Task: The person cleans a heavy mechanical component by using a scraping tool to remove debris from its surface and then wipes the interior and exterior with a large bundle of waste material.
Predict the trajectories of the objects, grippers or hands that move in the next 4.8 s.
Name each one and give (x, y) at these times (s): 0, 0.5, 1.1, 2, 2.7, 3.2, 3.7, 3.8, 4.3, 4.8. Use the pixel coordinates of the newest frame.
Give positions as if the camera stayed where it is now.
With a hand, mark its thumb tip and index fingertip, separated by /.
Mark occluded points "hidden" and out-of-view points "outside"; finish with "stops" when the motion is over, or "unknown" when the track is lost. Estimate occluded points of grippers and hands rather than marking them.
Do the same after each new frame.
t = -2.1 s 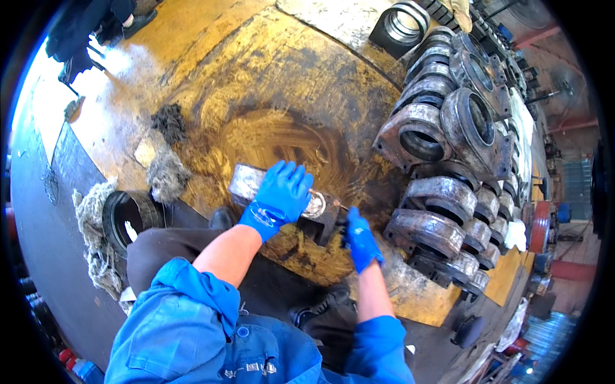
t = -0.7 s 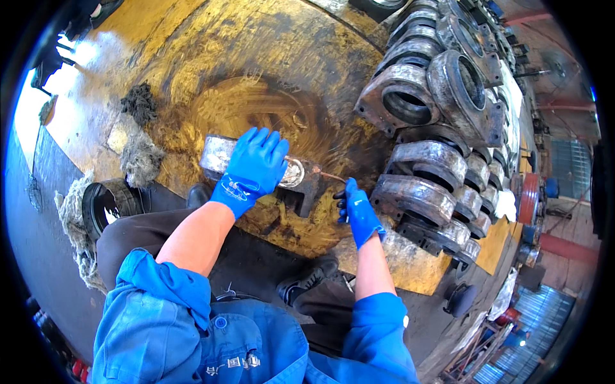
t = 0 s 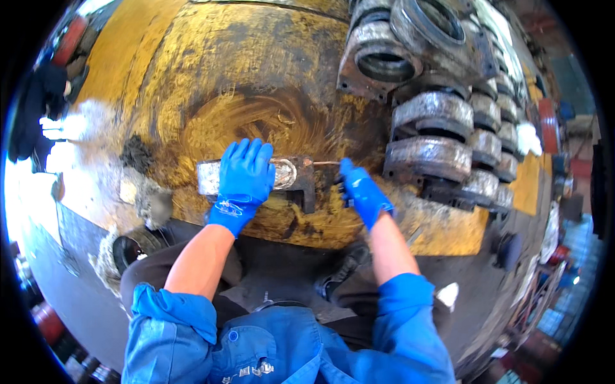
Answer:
bent metal scraping rod: (333, 163) (319, 165) (333, 162) (346, 168) (327, 168) (329, 168) (319, 165) (313, 169) (314, 166) (329, 165)
left hand: (270, 165)/(269, 146) (273, 165)/(273, 147) (269, 164)/(268, 146) (268, 163)/(268, 145) (268, 164)/(268, 147) (268, 163)/(268, 145) (271, 164)/(271, 146) (277, 160)/(278, 142) (273, 162)/(274, 147) (253, 153)/(256, 135)
right hand: (344, 161)/(334, 181) (330, 166)/(323, 175) (338, 163)/(331, 174) (360, 167)/(348, 182) (341, 167)/(329, 179) (323, 176)/(321, 179) (314, 177)/(316, 179) (311, 176)/(313, 178) (310, 176)/(311, 182) (325, 177)/(327, 183)

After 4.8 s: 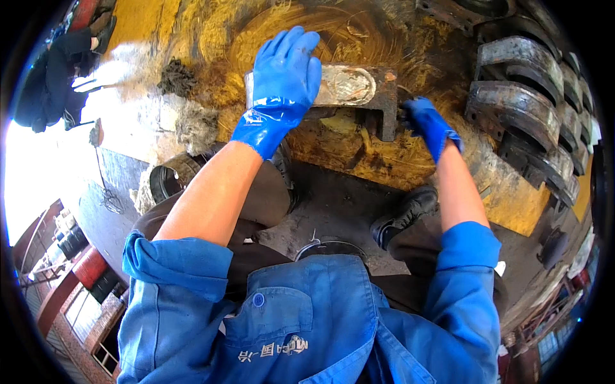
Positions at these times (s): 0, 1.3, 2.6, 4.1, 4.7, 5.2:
bent metal scraping rod: (406, 91) (421, 93) (417, 96) (416, 95) (397, 100) (406, 91)
right hand: (400, 104)/(401, 111) (410, 107)/(410, 112) (398, 103)/(397, 111) (404, 104)/(402, 113) (390, 102)/(388, 111) (393, 107)/(395, 113)

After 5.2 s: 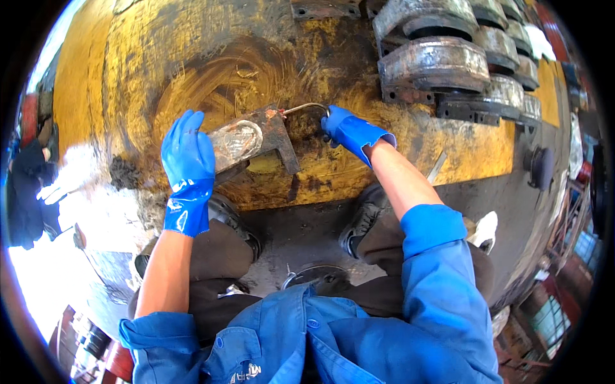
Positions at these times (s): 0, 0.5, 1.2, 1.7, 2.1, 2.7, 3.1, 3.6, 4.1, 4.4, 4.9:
bent metal scraping rod: (315, 105) (289, 115) (302, 112) (284, 115) (300, 109) (293, 112) (348, 112) (317, 184) (309, 187) (310, 190) (284, 181)
left hand: (201, 133)/(200, 114) (199, 132)/(199, 115) (200, 133)/(201, 114) (196, 135)/(196, 117) (197, 136)/(196, 118) (199, 132)/(199, 115) (201, 131)/(200, 114) (196, 121)/(189, 111) (199, 123)/(192, 113) (200, 124)/(193, 113) (202, 128)/(195, 118)
right hand: (308, 126)/(314, 130) (296, 132)/(296, 130) (302, 131)/(301, 130) (289, 134)/(290, 131) (303, 132)/(304, 128) (299, 130)/(299, 129) (351, 134)/(348, 142) (316, 198)/(305, 203) (307, 207)/(297, 214) (305, 211)/(303, 219) (288, 181)/(286, 185)

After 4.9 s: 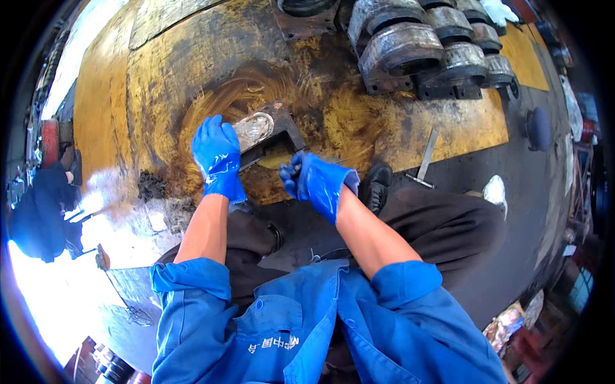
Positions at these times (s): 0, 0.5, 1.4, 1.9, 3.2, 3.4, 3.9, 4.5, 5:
bent metal scraping rod: (297, 165) (314, 161) (316, 161) (330, 171) (316, 163) (318, 165) (308, 163) (322, 165) (308, 164)
right hand: (301, 165)/(299, 168) (309, 152)/(300, 153) (316, 167)/(312, 165) (331, 187)/(323, 187) (311, 164)/(303, 163) (315, 176)/(312, 176) (311, 159)/(305, 159) (318, 176)/(312, 174) (308, 157)/(301, 157)

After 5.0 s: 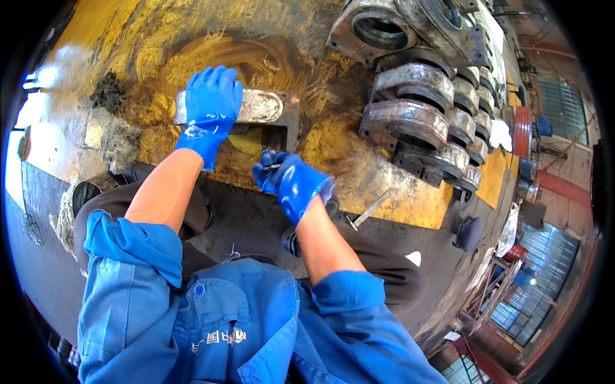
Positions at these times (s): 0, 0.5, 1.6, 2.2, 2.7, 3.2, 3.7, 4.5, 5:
bent metal scraping rod: (274, 164) (278, 167) (261, 176) (263, 164) (260, 161) (247, 162) (268, 164) (290, 184) (378, 149)
right hand: (277, 158)/(272, 155) (272, 175)/(270, 172) (256, 189)/(254, 188) (256, 171)/(253, 168) (256, 169)/(250, 166) (264, 155)/(259, 152) (265, 174)/(261, 169) (286, 200)/(279, 198) (362, 163)/(356, 154)

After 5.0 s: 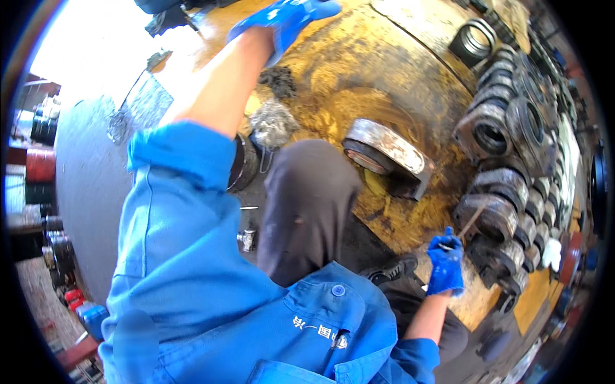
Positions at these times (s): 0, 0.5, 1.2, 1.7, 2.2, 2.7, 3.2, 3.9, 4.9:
bent metal scraping rod: (467, 227) (513, 146) (490, 125) (200, 221) (187, 254) (136, 254) (576, 192) (390, 323) (385, 330)
dark oily wad of cotton waste: hidden (216, 275) (233, 281) (212, 284) (193, 265) (201, 271) hidden hidden hidden
T-shaped flat steel tool: (434, 285) (434, 285) (434, 285) (434, 285) (434, 285) (434, 285) (434, 285) (434, 285) (449, 294)
left hand: (326, 7)/(325, 6) (261, 257)/(255, 251) (250, 285)/(251, 285) (219, 299)/(218, 287) (210, 242)/(208, 242) (211, 252)/(209, 248) (249, 249)/(248, 247) (275, 204)/(271, 198) (265, 160)/(257, 147)
right hand: (452, 234)/(449, 227) (499, 166)/(494, 155) (494, 125)/(484, 115) (172, 176)/(180, 180) (206, 255)/(201, 249) (166, 244)/(167, 239) (567, 214)/(555, 198) (386, 327)/(382, 330) (435, 290)/(435, 291)

